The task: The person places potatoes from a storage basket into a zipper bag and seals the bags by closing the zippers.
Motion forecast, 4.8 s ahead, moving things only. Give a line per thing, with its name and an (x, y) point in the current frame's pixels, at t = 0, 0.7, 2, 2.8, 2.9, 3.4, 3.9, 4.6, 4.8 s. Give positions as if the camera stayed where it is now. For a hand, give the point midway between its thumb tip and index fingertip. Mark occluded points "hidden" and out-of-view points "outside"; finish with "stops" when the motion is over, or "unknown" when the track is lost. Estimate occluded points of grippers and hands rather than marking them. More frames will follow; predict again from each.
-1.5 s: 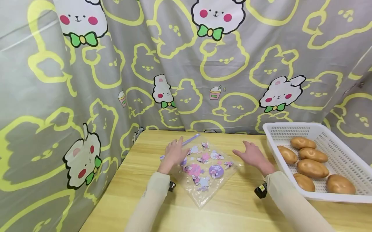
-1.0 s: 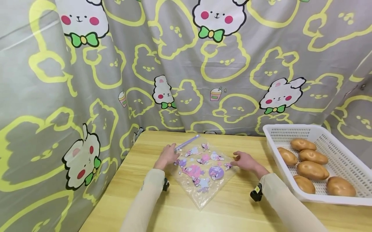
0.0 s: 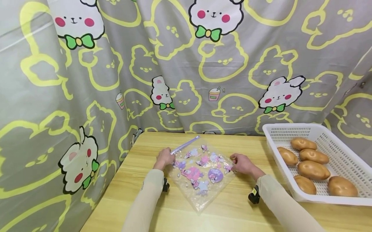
clear printed zipper bag with purple zip: (201, 171) (201, 172) (215, 165) (221, 165) (222, 163) (219, 160) (211, 157) (204, 160) (204, 159)
left hand: (173, 156) (174, 152) (190, 137) (195, 135) (193, 134) (189, 135) (183, 126) (190, 121) (192, 120)
right hand: (232, 166) (234, 167) (231, 131) (237, 124) (238, 124) (244, 122) (241, 125) (227, 147) (225, 150)

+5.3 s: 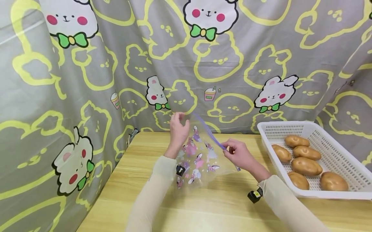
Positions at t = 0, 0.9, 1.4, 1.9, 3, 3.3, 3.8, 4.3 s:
left hand: (188, 119) (210, 139) (210, 141) (212, 144) (209, 146) (207, 145) (211, 144) (202, 143)
right hand: (223, 150) (219, 155) (216, 156) (218, 159) (229, 155) (233, 157) (229, 151) (232, 149)

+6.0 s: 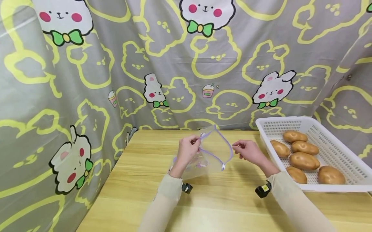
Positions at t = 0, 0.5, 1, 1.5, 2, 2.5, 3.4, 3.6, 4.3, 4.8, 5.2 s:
oval brown potato: (297, 175) (297, 175) (297, 175) (297, 175) (297, 175) (297, 175) (296, 173) (296, 172) (300, 162) (284, 151) (261, 149)
right hand: (234, 148) (247, 147) (277, 150) (290, 163) (292, 169) (292, 170) (293, 171) (294, 172) (301, 159) (284, 149) (262, 146)

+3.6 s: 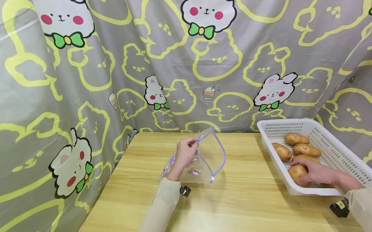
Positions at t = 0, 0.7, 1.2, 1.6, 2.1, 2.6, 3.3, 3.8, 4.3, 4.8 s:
oval brown potato: (299, 175) (303, 165) (287, 154) (264, 152) (243, 149) (226, 153) (218, 157) (216, 158) (214, 157) (212, 158)
left hand: (199, 143) (200, 142) (201, 143) (202, 142) (203, 143) (203, 142) (204, 141) (205, 140) (206, 135) (208, 134)
right hand: (297, 175) (303, 162) (287, 152) (264, 148) (243, 146) (226, 150) (218, 155) (216, 156) (215, 154) (215, 152)

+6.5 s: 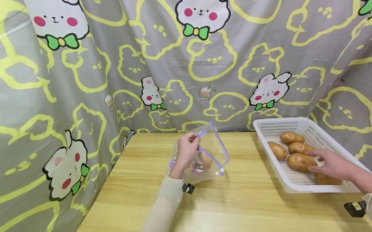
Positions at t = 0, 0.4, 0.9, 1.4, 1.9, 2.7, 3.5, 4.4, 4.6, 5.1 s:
large plump brown potato: (328, 179) (328, 179) (328, 179) (328, 179) (326, 176) (323, 176) (322, 173) (311, 158) (304, 157) (285, 156)
right hand: (308, 162) (314, 167) (323, 170) (328, 170) (326, 170) (322, 170) (319, 168) (309, 153) (301, 152) (281, 151)

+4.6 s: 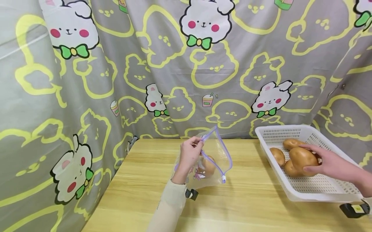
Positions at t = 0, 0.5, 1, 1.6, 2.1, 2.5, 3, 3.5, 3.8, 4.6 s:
large plump brown potato: (304, 161) (284, 159) (264, 156) (249, 154) (237, 152) (229, 152) (224, 155) (221, 157) (219, 159) (215, 163)
right hand: (303, 158) (283, 157) (262, 153) (247, 152) (236, 150) (228, 150) (223, 153) (221, 156) stops

